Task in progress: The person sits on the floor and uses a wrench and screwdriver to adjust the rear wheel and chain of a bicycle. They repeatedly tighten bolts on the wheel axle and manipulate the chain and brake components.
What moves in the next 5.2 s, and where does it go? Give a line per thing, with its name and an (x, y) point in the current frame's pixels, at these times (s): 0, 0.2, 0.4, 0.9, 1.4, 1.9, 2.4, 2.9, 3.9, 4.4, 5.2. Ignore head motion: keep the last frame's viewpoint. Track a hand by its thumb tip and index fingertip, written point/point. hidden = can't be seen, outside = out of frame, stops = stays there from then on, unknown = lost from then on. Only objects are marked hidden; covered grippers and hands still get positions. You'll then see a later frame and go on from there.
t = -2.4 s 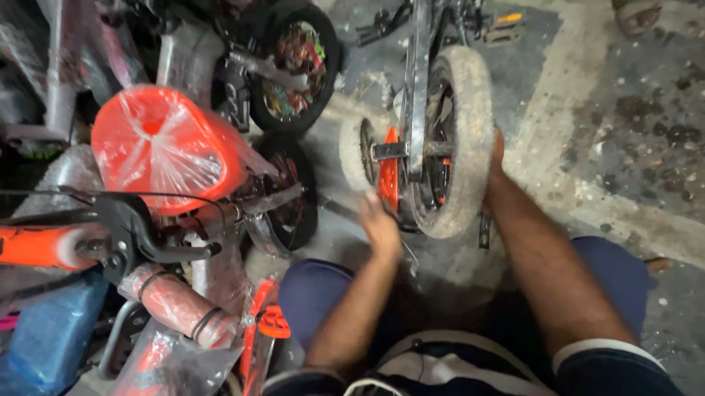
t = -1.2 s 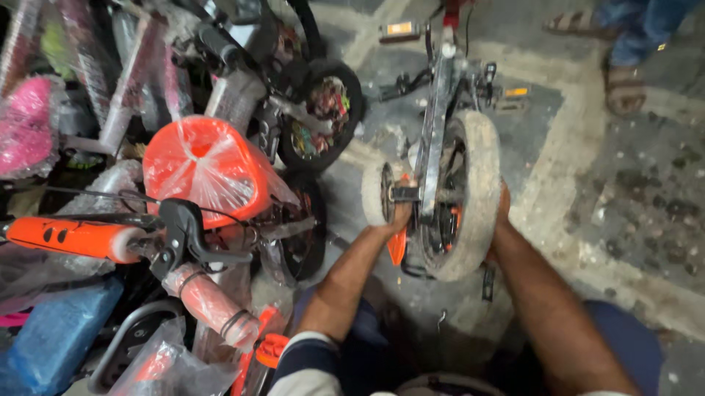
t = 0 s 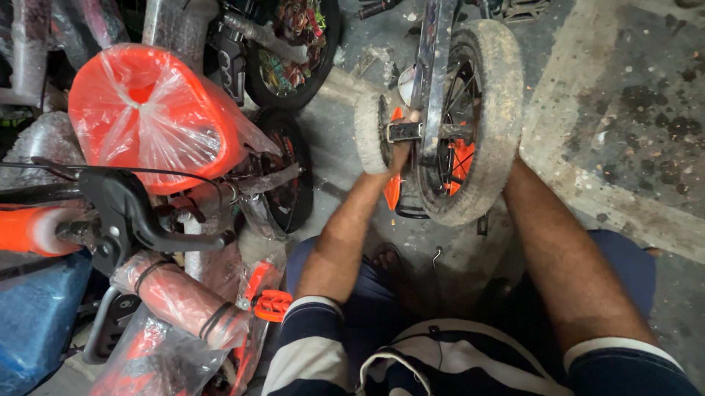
left hand: (411, 118)/(412, 129) (408, 118)/(408, 123) (406, 120)/(405, 128) (408, 117)/(407, 125) (407, 116)/(408, 114) (407, 112)/(409, 112) (412, 117)/(411, 110) (411, 113)/(411, 112) (410, 116)/(409, 114) (410, 121)/(411, 120) (405, 135)/(403, 124)

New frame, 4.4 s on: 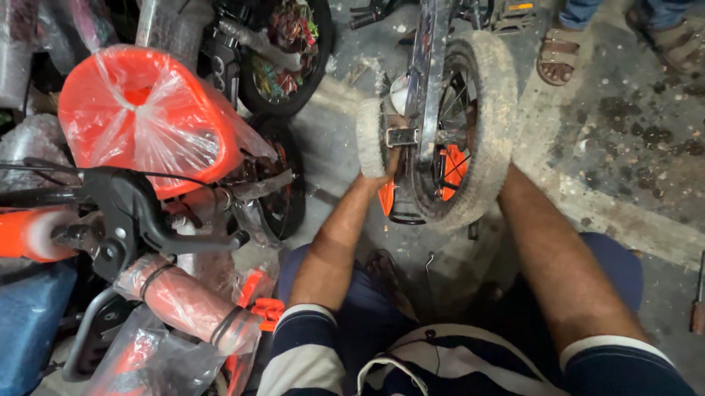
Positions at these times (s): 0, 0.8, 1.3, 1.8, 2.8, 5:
child's bicycle with dusty tire: (449, 110) hidden hidden hidden hidden (432, 134)
training wheel with metal bracket: (376, 137) (373, 133) (375, 131) (374, 135) (335, 135) hidden
left hand: (403, 129)/(404, 128) (397, 144)/(395, 133) (418, 141)/(409, 110) (407, 130)/(410, 122) (377, 131)/(390, 152) (420, 186)/(389, 161)

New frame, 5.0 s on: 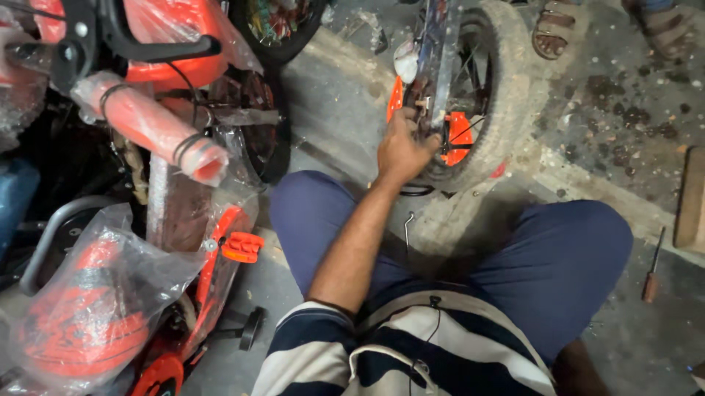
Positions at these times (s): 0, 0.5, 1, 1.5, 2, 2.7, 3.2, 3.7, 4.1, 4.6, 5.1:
small metal chain tensioner: hidden hidden hidden hidden hidden hidden hidden (434, 140) (410, 231) stops
left hand: (441, 137)/(412, 108) (436, 133)/(418, 98) (430, 134)/(418, 101) (420, 139)/(408, 102) (419, 132)/(408, 92) (427, 137)/(425, 105) (420, 136)/(418, 99) (431, 138)/(418, 102) (426, 138)/(415, 94) (428, 139)/(418, 96) (425, 122)/(420, 104)

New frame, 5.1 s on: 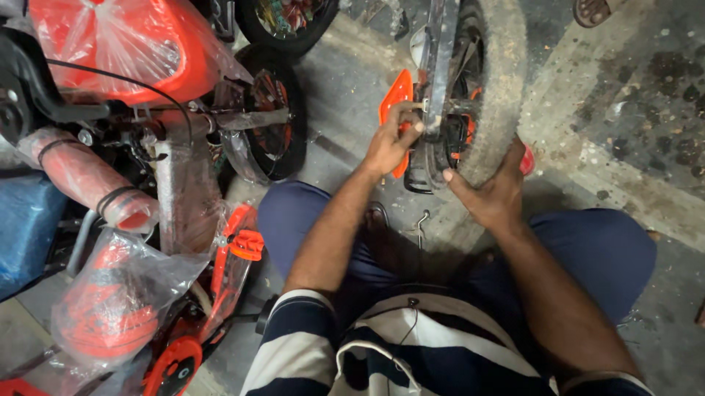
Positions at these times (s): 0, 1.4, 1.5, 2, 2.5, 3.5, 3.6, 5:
child's bicycle with dusty tire: (457, 82) (464, 87) (464, 88) (477, 108) (489, 99) (471, 99) (473, 100) (478, 77)
red-handled pliers: hidden hidden hidden hidden (597, 374) (641, 269) (650, 249) (416, 166)
square metal axle washer: hidden (428, 106) (427, 106) hidden hidden hidden hidden (454, 107)
left hand: (419, 128)/(415, 107) (427, 88)/(428, 82) (428, 86)/(428, 76) (440, 67)/(438, 56) (445, 114)/(446, 106) (431, 117)/(433, 110) (432, 121)/(433, 112) (452, 121)/(452, 102)
right hand: (450, 174)/(512, 126) (457, 182)/(511, 152) (457, 182)/(512, 151) (456, 198)/(527, 161) (660, 304)/(665, 307) (575, 225)/(580, 217) (606, 213)/(613, 203) (486, 136)/(458, 119)

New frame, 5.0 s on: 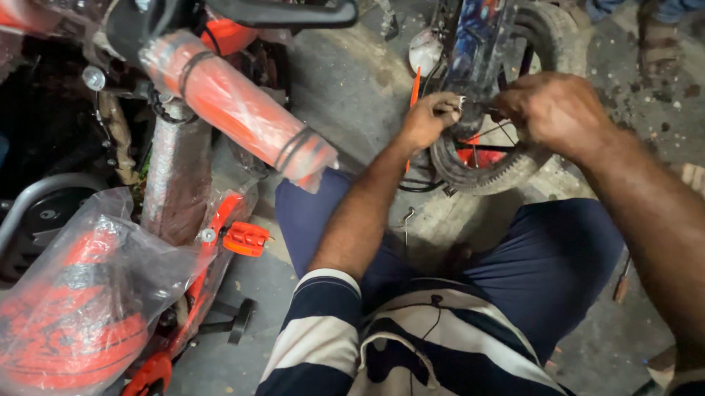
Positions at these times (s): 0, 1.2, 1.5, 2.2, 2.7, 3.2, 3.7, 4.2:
red-handled pliers: (498, 111) (477, 97) (486, 98) (509, 102) (578, 188) (444, 216) (443, 216) (484, 193)
square metal axle washer: (459, 103) (455, 112) (454, 112) (453, 112) (415, 96) (406, 145) (399, 184) (393, 215)
left hand: (457, 116)/(458, 99) (452, 123)/(454, 106) (448, 108)/(455, 103) (456, 116)/(449, 112) (425, 99)/(429, 101) (426, 219)/(420, 217) (418, 224)/(411, 220) (451, 99)/(434, 87)
right hand: (520, 116)/(495, 97) (490, 96)/(498, 103) (453, 132)/(462, 128) (529, 123)/(516, 109) (572, 203)/(583, 184) (442, 223)/(440, 215) (437, 228)/(440, 222) (473, 208)/(472, 207)

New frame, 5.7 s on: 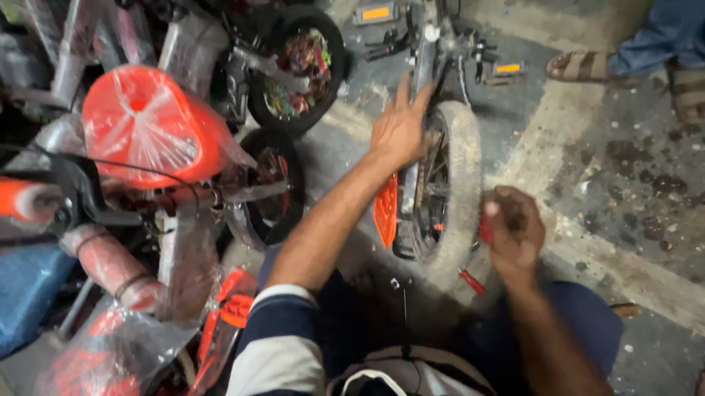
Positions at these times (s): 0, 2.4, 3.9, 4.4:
left hand: (430, 133)/(425, 80) (377, 49)/(382, 38) unknown
right hand: (486, 203)/(494, 186) (445, 95)/(456, 76) (520, 177)/(535, 171) (460, 299)/(472, 288)

